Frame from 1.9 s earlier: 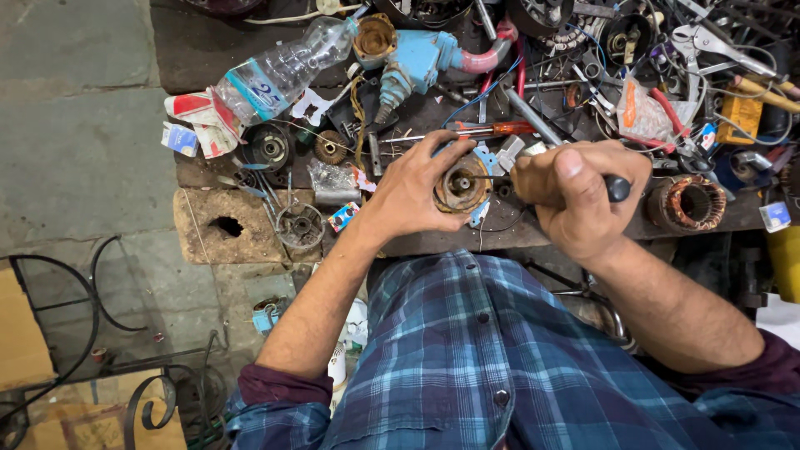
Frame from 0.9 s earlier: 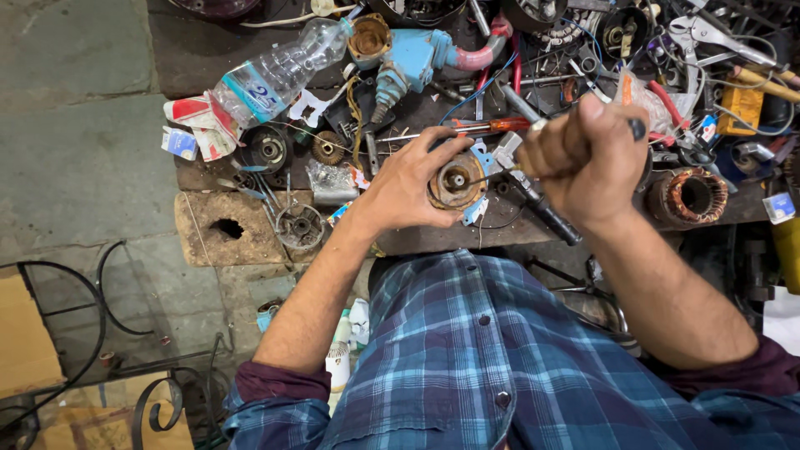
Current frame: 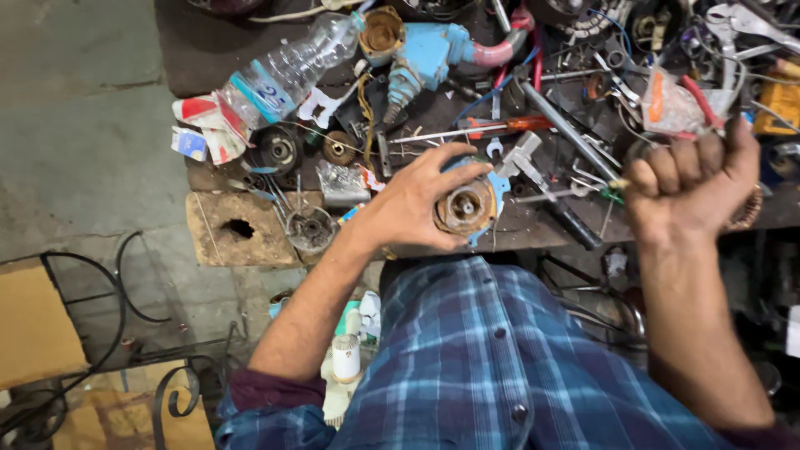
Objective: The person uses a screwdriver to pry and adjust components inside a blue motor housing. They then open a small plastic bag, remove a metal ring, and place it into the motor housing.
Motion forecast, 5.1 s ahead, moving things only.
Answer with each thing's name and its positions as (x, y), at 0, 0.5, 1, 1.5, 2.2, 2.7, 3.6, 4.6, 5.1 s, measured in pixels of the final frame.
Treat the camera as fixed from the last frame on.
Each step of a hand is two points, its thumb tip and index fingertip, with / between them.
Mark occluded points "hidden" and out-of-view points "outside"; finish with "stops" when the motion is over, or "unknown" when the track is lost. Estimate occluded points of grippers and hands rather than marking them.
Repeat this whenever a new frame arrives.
black-handled screwdriver: (618, 184) (633, 209) (636, 223) (609, 239) (540, 275) (545, 262) (627, 274) (563, 204) (561, 195)
blue motor housing with rusty center: (466, 206) (480, 192) (477, 179) (487, 163) (476, 217) (476, 220) (486, 221) (476, 237) (436, 232)
left hand: (460, 241)/(488, 163) (472, 249)/(483, 163) (475, 247)/(484, 160) (488, 238)/(486, 152) (481, 252)/(476, 169) (484, 250)/(477, 167) (489, 249)/(485, 169) (489, 244)/(431, 185) (377, 276)/(340, 265)
right hand: (748, 124)/(717, 184) (721, 158)/(723, 204) (704, 208)/(710, 235) (684, 216)/(682, 248) (657, 311)/(620, 325) (646, 301)/(602, 307) (711, 287)/(664, 278) (544, 213)/(551, 190) (559, 206)/(563, 197)

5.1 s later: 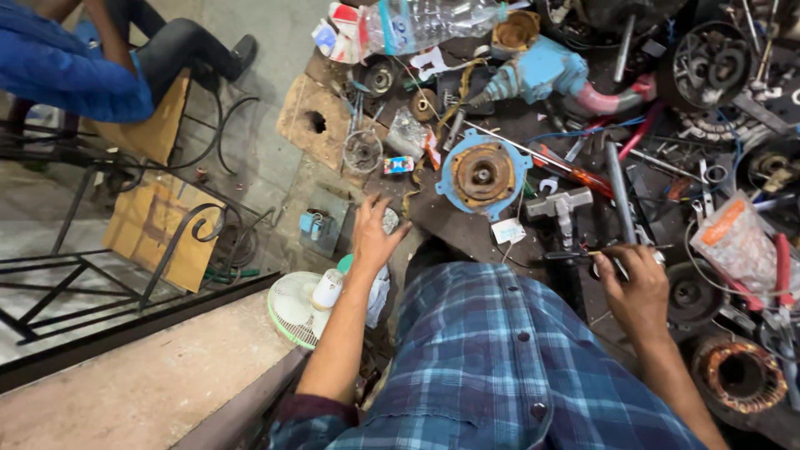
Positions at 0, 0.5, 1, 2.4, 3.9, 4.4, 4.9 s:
small blue and orange box: (399, 165) (403, 151) (456, 191) (412, 175) stops
small clear plastic bag: (408, 130) (408, 130) (408, 130) (427, 127) (495, 231) (488, 226) (451, 187)
small metal ring seal: hidden hidden hidden hidden (494, 221) (495, 226) (542, 223)
left hand: (409, 220)/(389, 191) (406, 165)/(395, 146) (456, 203)/(454, 179) (426, 125)/(423, 107) (481, 235)/(489, 215) (482, 216)/(481, 215) (434, 176)/(436, 174)
right hand: (596, 256)/(605, 252) (575, 258)/(581, 255) (521, 245)/(527, 246) (502, 269)/(509, 264) (524, 243)/(520, 232) (493, 248)/(504, 219) (552, 231)/(546, 216)

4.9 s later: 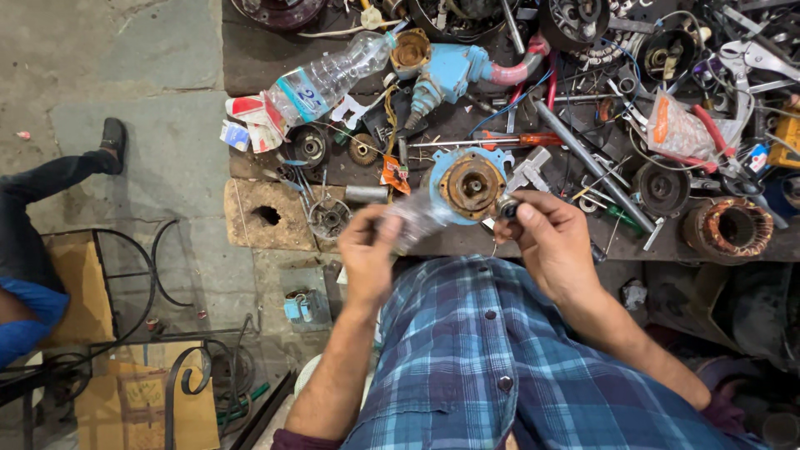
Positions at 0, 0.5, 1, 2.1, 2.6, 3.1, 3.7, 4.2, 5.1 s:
small clear plastic bag: (412, 219) (345, 180) (346, 166) (346, 166) (346, 166) (346, 166) (346, 166) (340, 157) (297, 159)
small metal ring seal: (508, 207) (500, 211) (476, 226) (463, 273) (496, 260) (501, 244) (492, 235) (498, 235) (510, 230)
left hand: (393, 220)/(394, 216) (334, 189)/(327, 185) (411, 223)/(402, 208) (453, 275)/(456, 274) (354, 252)/(352, 251) (365, 239)/(365, 230) (352, 217)/(349, 210) (334, 174)/(327, 162) (293, 179)/(299, 173)
right hand: (521, 210)/(508, 200) (514, 210)/(503, 198) (483, 239)/(482, 216) (465, 286)/(460, 261) (491, 272)/(494, 253) (500, 254)/(503, 239) (492, 243)/(492, 225) (498, 244)/(501, 228) (509, 239)/(511, 223)

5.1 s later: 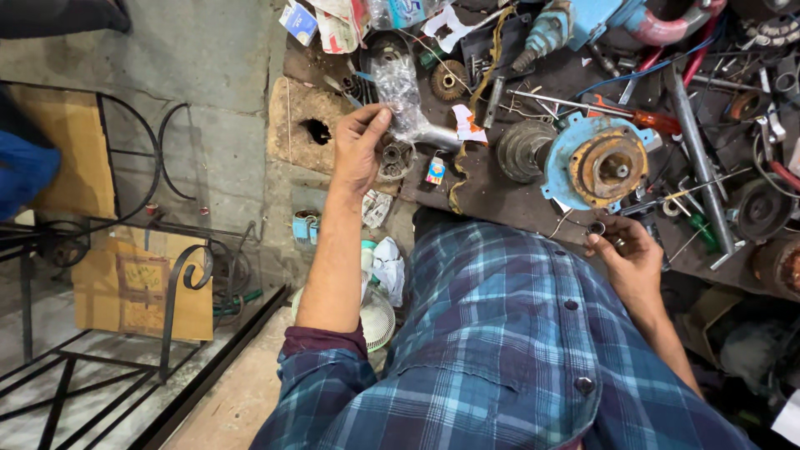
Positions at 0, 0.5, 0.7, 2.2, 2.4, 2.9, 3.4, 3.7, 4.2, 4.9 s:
small clear plastic bag: (398, 90) (416, 100) (406, 109) (613, 240) (650, 243) (646, 230) (523, 137) (484, 142) (471, 128) (471, 128)
small metal ring seal: (598, 229) (593, 233) (596, 238) hidden hidden hidden (687, 218) (665, 216) (644, 220) (646, 183)
left hand: (388, 113)/(394, 107) (421, 118)/(410, 108) (409, 125)/(398, 111) (605, 241)/(614, 224) (656, 270)/(684, 256) (661, 259)/(683, 240) (513, 131)/(506, 124) (514, 143)/(504, 121) (641, 233)/(647, 205) (640, 192)/(650, 171)
right hand: (594, 238)/(601, 222) (590, 241)/(597, 226) (592, 245)/(599, 231) (639, 249)/(649, 236) (636, 252)/(651, 237) (646, 244)/(658, 233) (669, 229)/(677, 195) (657, 227)/(676, 194) (638, 237)/(651, 205) (631, 199)/(648, 186)

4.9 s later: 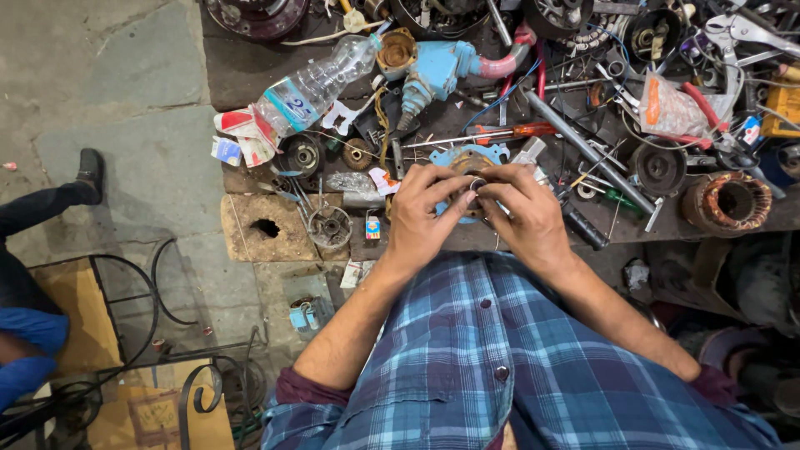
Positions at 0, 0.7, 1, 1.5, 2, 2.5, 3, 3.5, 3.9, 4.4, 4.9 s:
left hand: (471, 196)/(469, 177) (469, 194)/(464, 184) (468, 192)/(458, 183) (470, 192)/(442, 165) (467, 194)/(452, 172) (469, 191)/(449, 174) (468, 188)/(456, 163) (469, 185)/(454, 160) (470, 186)/(450, 160) (466, 183)/(418, 145) (471, 182)/(443, 159)
right hand: (480, 200)/(483, 187) (484, 206)/(482, 192) (485, 195)/(493, 168) (480, 199)/(492, 153) (478, 200)/(485, 151) (479, 199)/(484, 154) (475, 197)/(488, 151) (476, 198)/(487, 165) (484, 192)/(497, 150) (471, 192)/(485, 161) (472, 196)/(480, 164)

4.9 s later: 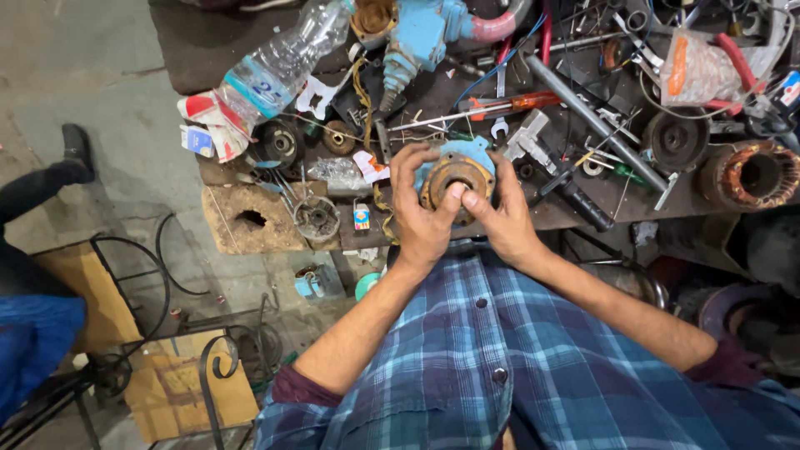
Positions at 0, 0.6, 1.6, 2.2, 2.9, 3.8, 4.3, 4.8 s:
left hand: (462, 184)/(432, 153) (447, 173)/(437, 146) (449, 177)/(440, 155) (462, 189)/(438, 158) (462, 187)/(439, 154) (460, 186)/(436, 157) stops
right hand: (465, 193)/(477, 151) (458, 189)/(482, 148) (495, 172)/(472, 157) (472, 191)/(477, 155) (465, 200)/(479, 152) (465, 198)/(470, 154) (468, 187)/(471, 153) (468, 194)/(470, 153)

